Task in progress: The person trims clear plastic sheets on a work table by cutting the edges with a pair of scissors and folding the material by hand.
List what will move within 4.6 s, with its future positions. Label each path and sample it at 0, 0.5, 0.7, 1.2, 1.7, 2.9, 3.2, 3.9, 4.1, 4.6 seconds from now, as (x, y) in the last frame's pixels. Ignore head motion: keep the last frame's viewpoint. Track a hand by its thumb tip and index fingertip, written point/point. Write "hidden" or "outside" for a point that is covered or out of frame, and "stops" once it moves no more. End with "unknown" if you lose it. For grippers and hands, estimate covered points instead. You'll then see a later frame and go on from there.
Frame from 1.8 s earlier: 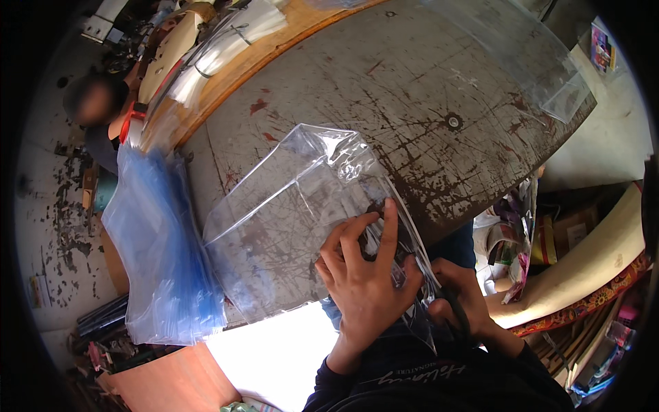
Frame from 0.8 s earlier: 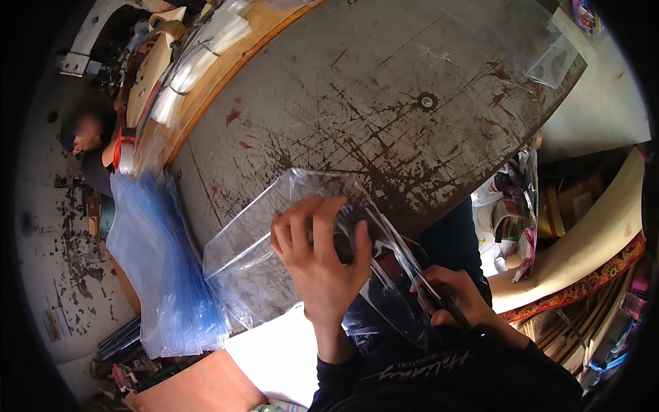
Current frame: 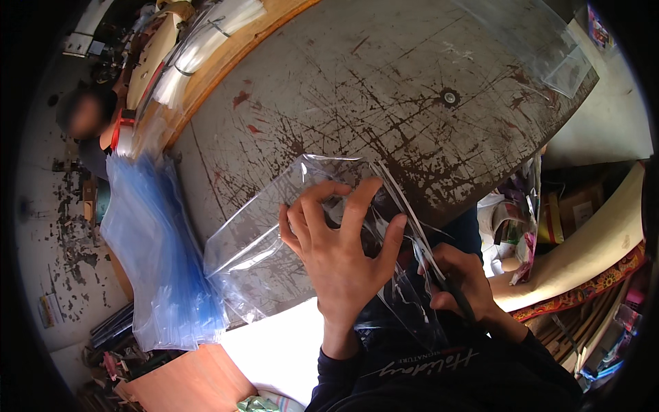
black-handled scissors: (436, 270) (436, 264) (434, 263) (456, 232) (496, 223) (450, 235) (448, 233) (453, 237) (454, 237) (448, 243)
left hand: (391, 218)/(369, 186) (395, 216)/(369, 182) (394, 214)/(368, 181) (390, 210)/(394, 186) (358, 166)/(362, 169) (371, 167)/(355, 154) (377, 165)/(362, 152) stops
right hand: (432, 307)/(423, 271) (426, 307)/(425, 266) (430, 306)/(427, 269) (465, 283)/(443, 259) (453, 271)/(469, 243) (442, 276)/(447, 243) (437, 278)/(442, 249) (440, 276)/(449, 248) (437, 276)/(449, 249) (435, 281)/(443, 258)

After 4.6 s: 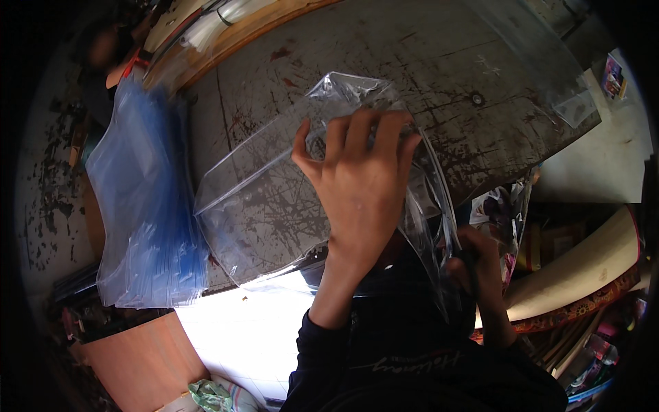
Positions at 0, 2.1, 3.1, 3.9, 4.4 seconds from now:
clear plastic bag: (319, 196) (333, 207) (337, 205) (329, 207) (327, 211)
left hand: (410, 138)/(401, 123) (398, 101)/(385, 76) (401, 122)/(404, 115) (402, 116)/(395, 109) (398, 114)/(395, 106)
right hand: (439, 265)/(444, 247) (437, 266)/(436, 248) (443, 276)/(439, 251) (429, 253)/(434, 237) (425, 254)/(436, 234)

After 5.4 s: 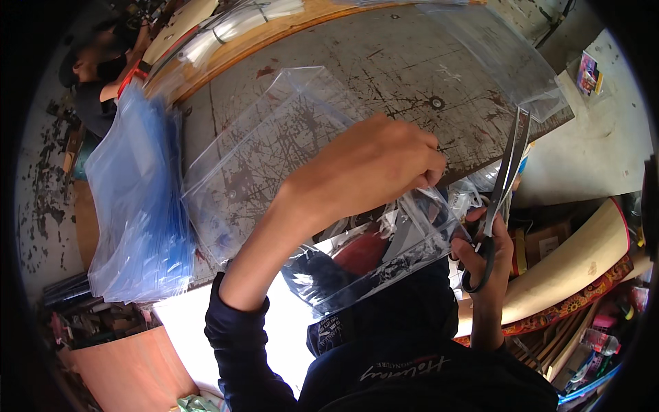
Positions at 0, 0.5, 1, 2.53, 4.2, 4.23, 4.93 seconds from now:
black-handled scissors: (495, 204) (509, 211) (534, 192) (540, 194) (382, 137) (382, 138) (397, 126)
clear plastic bag: (314, 191) (321, 204) (353, 191) (374, 188) (380, 155) (380, 156) (365, 163)
left hand: (427, 184)/(429, 172) (311, 131)/(318, 99) (303, 306)/(309, 294) (322, 268)/(291, 249) (338, 228)/(337, 217) (330, 226)/(329, 211) (325, 247)/(330, 232)
right hand: (454, 243)/(468, 219) (483, 239)/(490, 213) (508, 217)/(512, 194) (514, 227)/(525, 196) (387, 204)/(372, 166) (387, 203)/(372, 165) (398, 171)/(388, 132)

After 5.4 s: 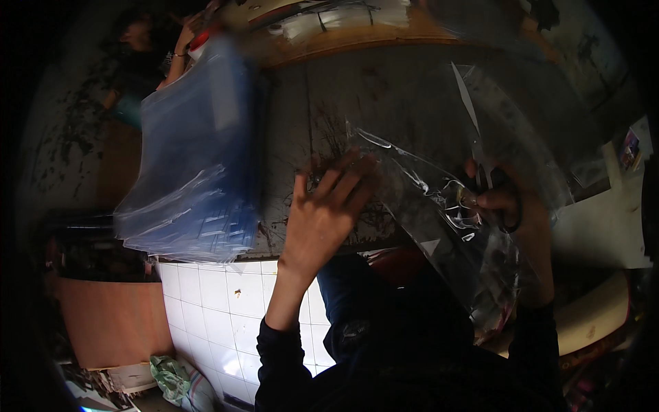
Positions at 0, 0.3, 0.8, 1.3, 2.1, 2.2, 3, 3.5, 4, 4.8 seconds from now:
black-handled scissors: (480, 152) (491, 130) (430, 113) (522, 130) (528, 236) (513, 250) (495, 266) (500, 269) (500, 269) (500, 258)
clear plastic bag: (453, 180) (470, 170) (425, 171) (399, 170) (392, 166) (393, 163) (382, 160) stops
left hand: (362, 204)/(371, 189) (347, 176)/(351, 175) (402, 252)/(403, 264) (463, 283)/(476, 248) (458, 256)/(473, 214) (457, 251)/(473, 209) (456, 244)/(461, 232) (466, 244)/(471, 227) stops
right hand: (484, 202)/(474, 166) (498, 186)/(486, 151) (477, 110)/(451, 98) (517, 168)/(531, 143) (491, 264)/(505, 244) (480, 290)/(495, 263) (479, 303)/(501, 282) (484, 311)/(494, 287) (482, 310)/(495, 284) (487, 294)/(509, 272)

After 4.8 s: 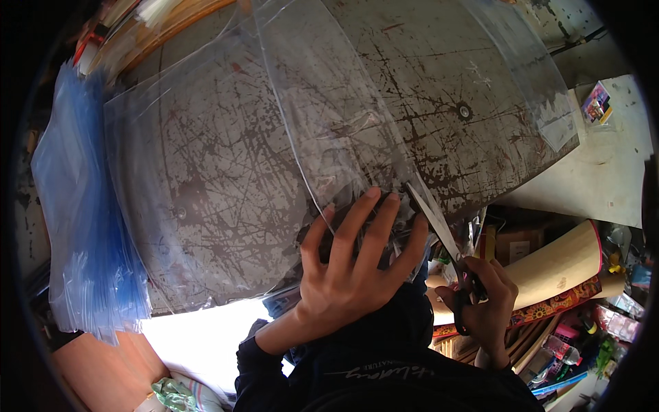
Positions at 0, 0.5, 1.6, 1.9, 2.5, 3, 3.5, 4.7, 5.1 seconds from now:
right hand: (439, 291)/(464, 265) (434, 307)/(445, 279) (433, 304)/(456, 273) (439, 289)/(467, 261) (432, 297)/(455, 269) (428, 309)/(441, 278) (437, 306)/(450, 276) (433, 307)/(448, 278) (429, 308)/(444, 281)

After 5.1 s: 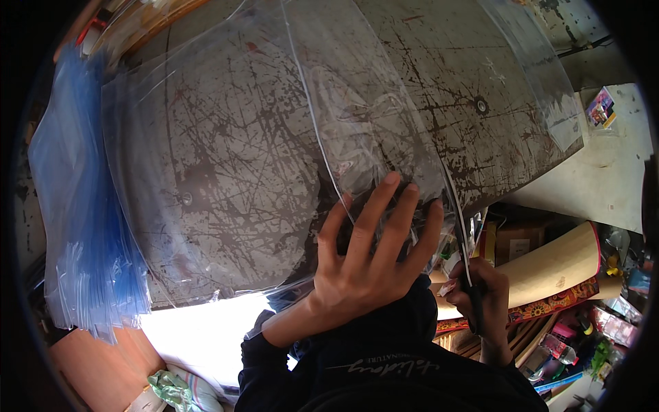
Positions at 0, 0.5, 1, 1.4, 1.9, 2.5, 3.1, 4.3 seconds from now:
black-handled scissors: (465, 252) (476, 240) (462, 188) (490, 200) (492, 199) (454, 255) (460, 268) (466, 269)
clear plastic bag: (275, 146) (275, 149) (273, 168) (286, 178) (295, 193) (304, 174) (298, 179) (297, 184)
left hand: (426, 240)/(428, 210) (415, 247)/(428, 212) (406, 295)/(416, 269) (424, 333)/(422, 282) (426, 213)/(447, 176) (449, 191)/(438, 188) (456, 187)/(450, 180) (462, 186)/(458, 180)
right hand: (438, 302)/(453, 274) (455, 292)/(464, 265) (431, 240)/(460, 201) (448, 235)/(460, 210) (445, 231)/(460, 204) (436, 302)/(449, 275) (441, 306)/(461, 284) (443, 311)/(459, 289)

